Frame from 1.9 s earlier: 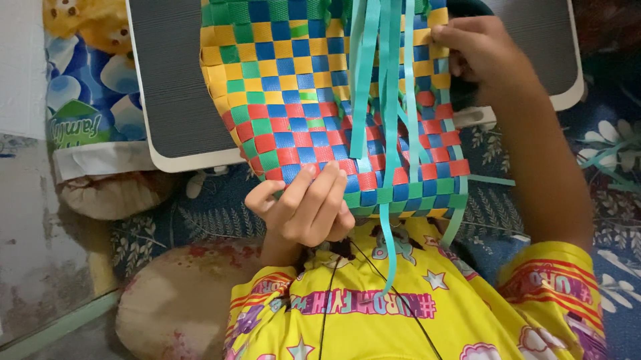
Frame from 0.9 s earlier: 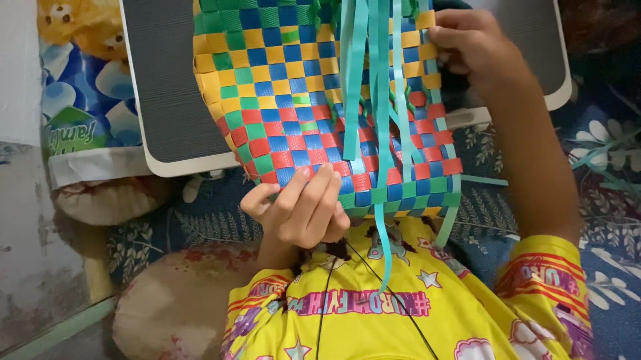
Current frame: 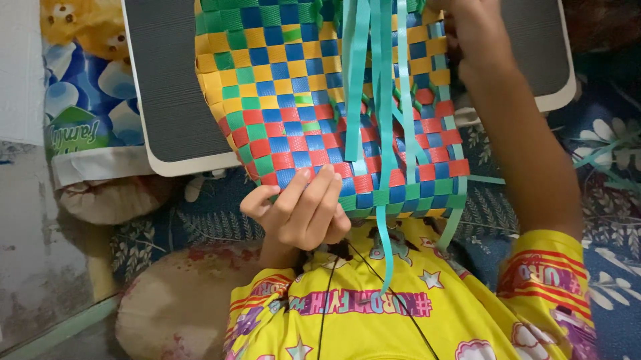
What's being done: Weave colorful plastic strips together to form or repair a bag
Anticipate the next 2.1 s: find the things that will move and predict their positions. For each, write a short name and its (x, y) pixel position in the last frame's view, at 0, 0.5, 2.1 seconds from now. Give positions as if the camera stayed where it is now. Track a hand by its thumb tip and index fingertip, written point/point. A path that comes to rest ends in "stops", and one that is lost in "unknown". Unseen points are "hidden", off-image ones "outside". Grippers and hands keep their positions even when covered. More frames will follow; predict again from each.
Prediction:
right hand: (435, 7)/(450, 9) (441, 11)/(437, 17) outside/(444, 16)

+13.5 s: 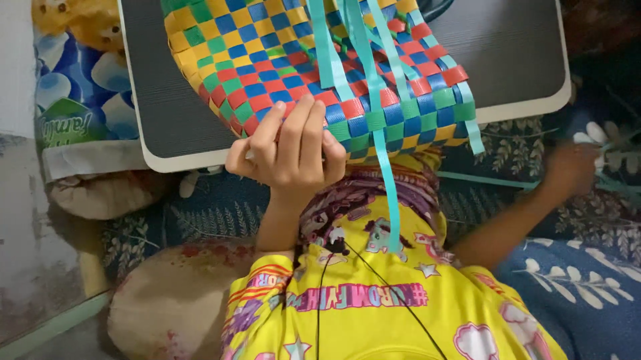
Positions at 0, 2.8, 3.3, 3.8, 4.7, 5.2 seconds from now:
teal plastic strip: (501, 182) (543, 195) (505, 245) (444, 217) (467, 210) (460, 209)
left hand: (317, 136)/(320, 104) (533, 345)/outside (451, 221)/(462, 206) (428, 201)/(442, 186) (342, 170)/(337, 135) (344, 156)/(341, 126)
right hand: (603, 113)/(612, 106) (552, 193)/(535, 198) (509, 224)/(490, 239) (447, 213)/(461, 224) (460, 185)/(484, 212) (459, 189)/(484, 211)

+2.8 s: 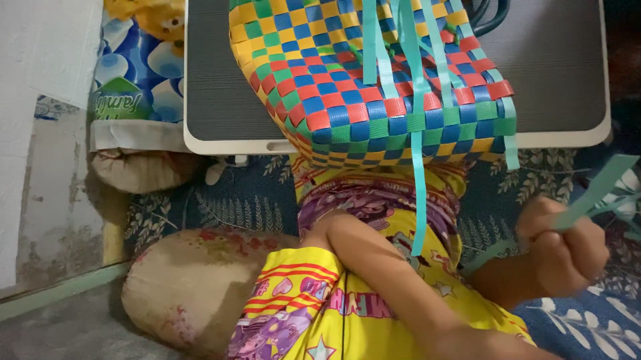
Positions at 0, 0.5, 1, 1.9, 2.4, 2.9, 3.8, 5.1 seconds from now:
teal plastic strip: (571, 215) (537, 231) (476, 211) (496, 212) (488, 214) (476, 186) (482, 188) (505, 188)
left hand: outside (473, 232)/(486, 218) (451, 211)/(467, 200) (375, 167)/(375, 134) (377, 156)/(377, 128) stops
right hand: (576, 227)/(557, 230) (531, 243)/(509, 259) (469, 226)/(480, 241) (484, 203)/(504, 234) (482, 208)/(504, 234) (474, 179)/(482, 206) (473, 193)/(480, 203) (493, 197)/(485, 170)

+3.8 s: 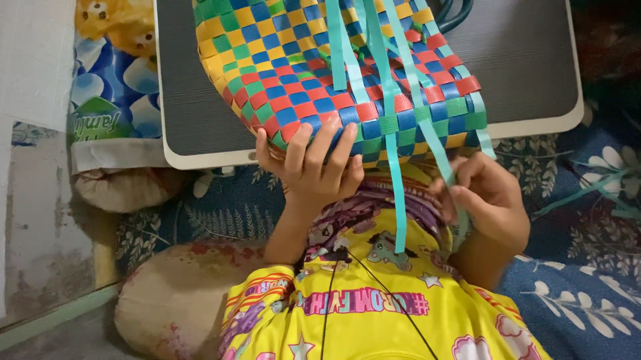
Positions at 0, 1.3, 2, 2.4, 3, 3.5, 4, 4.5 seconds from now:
teal plastic strip: (451, 185) (475, 183) (468, 196) (463, 173) (495, 180) (512, 176) (446, 156) (448, 167)
left hand: (354, 159)/(354, 130) (355, 160)/(354, 131) (357, 160)/(354, 131) (355, 160)/(354, 130) (355, 158)/(354, 129) (356, 158)/(355, 129) (358, 159)/(358, 123) (365, 131)/(352, 121)
right hand: (453, 186)/(462, 195) (474, 188)/(464, 161) (454, 200)/(451, 167) (448, 173)/(472, 160) (487, 166)/(530, 161) (509, 172)/(510, 164) (460, 160)/(447, 197) (459, 152)/(460, 202)

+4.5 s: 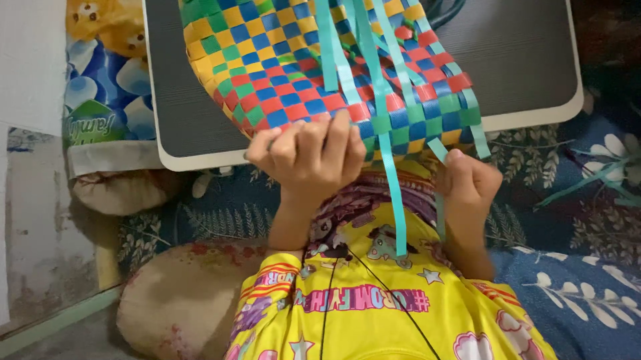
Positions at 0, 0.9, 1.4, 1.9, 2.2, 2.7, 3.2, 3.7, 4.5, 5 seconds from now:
multicolored woven plastic bag: (325, 76) (314, 78) (305, 81) stops
teal plastic strip: (441, 165) (432, 149) (440, 163) (432, 145) (447, 179) (432, 156) (432, 154) (434, 164) (437, 164) (429, 159)
left hand: (354, 133)/(340, 122) (341, 154)/(343, 134) (334, 162)/(339, 139) (338, 168)/(342, 144) (339, 173)/(341, 147) (333, 169)/(336, 142) (338, 167)/(332, 139) (337, 168)/(336, 142) (334, 169)/(336, 144) (340, 171)/(338, 144)
right hand: (452, 149)/(454, 201) (441, 140)/(417, 168) (447, 156)/(451, 187) (434, 151)/(439, 179) (451, 202)/(474, 213) (440, 162)/(440, 189) (430, 148)/(434, 182) (434, 148)/(425, 171) (435, 165)/(435, 182) (435, 183)/(442, 190)

